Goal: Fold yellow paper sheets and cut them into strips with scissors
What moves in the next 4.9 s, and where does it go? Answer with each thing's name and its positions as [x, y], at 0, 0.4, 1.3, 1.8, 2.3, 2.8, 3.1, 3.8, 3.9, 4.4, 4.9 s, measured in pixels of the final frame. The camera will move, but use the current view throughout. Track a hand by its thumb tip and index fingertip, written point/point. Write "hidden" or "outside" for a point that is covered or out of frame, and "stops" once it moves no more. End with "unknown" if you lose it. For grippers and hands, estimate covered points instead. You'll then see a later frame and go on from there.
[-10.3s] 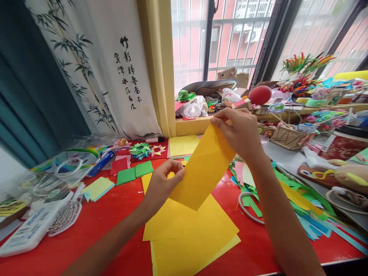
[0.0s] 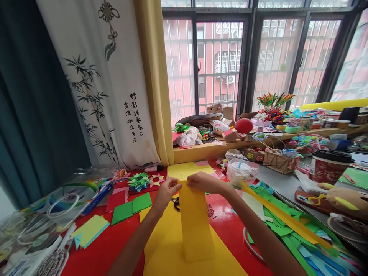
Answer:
folded yellow paper sheet: [195, 219] [197, 228] [192, 213] [193, 210] [221, 192] [227, 170] [178, 215] [186, 215] [186, 216] [212, 188] [225, 182]
left hand: [183, 185]/[182, 185] [186, 183]/[185, 186] [185, 180]/[180, 187] [188, 185]/[185, 191] [201, 199]/[200, 203] [180, 180]/[182, 180] [180, 181]/[179, 183] [181, 185]/[181, 189] [182, 185]/[182, 189] [190, 192]/[192, 195] [190, 192]/[191, 195]
right hand: [190, 185]/[194, 190] [185, 180]/[186, 181] [184, 175]/[185, 180] [191, 164]/[192, 168] [230, 142]/[229, 143] [237, 144]/[238, 147] [183, 175]/[185, 182] [186, 173]/[190, 181] [188, 172]/[190, 180] [216, 151]/[218, 157] [247, 137]/[247, 141]

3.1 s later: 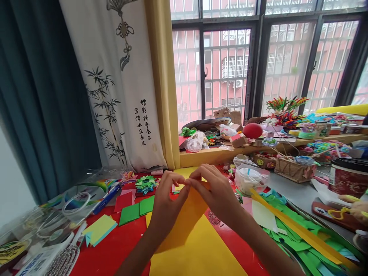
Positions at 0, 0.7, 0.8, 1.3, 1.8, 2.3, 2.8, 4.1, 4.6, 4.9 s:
folded yellow paper sheet: [185, 217] [193, 217] [194, 218] [220, 192] [233, 187] [219, 168] [182, 226] [220, 188] [208, 185] [199, 182]
left hand: [187, 184]/[186, 186] [188, 188]/[188, 192] [189, 188]/[189, 192] [197, 196]/[199, 198] [196, 196]/[198, 199] [182, 180]/[182, 180] [188, 183]/[185, 187] [199, 191]/[195, 196] [172, 173]/[171, 177] [186, 182]/[186, 181]
right hand: [190, 178]/[193, 185] [194, 176]/[197, 184] [195, 175]/[198, 183] [223, 156]/[225, 161] [256, 142]/[256, 146] [227, 155]/[230, 160] [189, 180]/[193, 186] [237, 147]/[237, 149] unknown

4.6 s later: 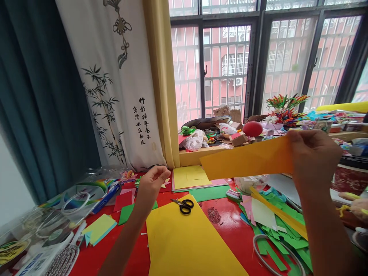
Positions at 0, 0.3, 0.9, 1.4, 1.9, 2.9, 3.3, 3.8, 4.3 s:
folded yellow paper sheet: [207, 184] [198, 181] [184, 214] [190, 212] [209, 198] [228, 170] [192, 193] [180, 226] [184, 211]
left hand: [171, 172]/[170, 176] [185, 181]/[185, 180] [187, 181]/[185, 184] [192, 185]/[189, 188] [195, 189]/[194, 192] [166, 181]/[166, 185] [184, 185]/[184, 185] [188, 184]/[185, 189] [187, 183]/[185, 187]

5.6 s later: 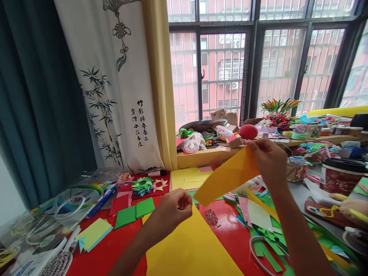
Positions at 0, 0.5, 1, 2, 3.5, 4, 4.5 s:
folded yellow paper sheet: [227, 175] [196, 188] [187, 204] [200, 223] [197, 224] [192, 221] [196, 214]
left hand: [189, 204]/[191, 208] [190, 190]/[188, 188] [179, 181]/[176, 168] [171, 187]/[181, 181] [187, 192]/[187, 195] [179, 188]/[180, 189] [187, 209]/[188, 208]
right hand: [249, 143]/[249, 147] [196, 170]/[199, 178] [199, 183]/[206, 191] [201, 175]/[201, 179] [190, 192]/[188, 196] [192, 182]/[191, 186] [196, 175]/[187, 192]

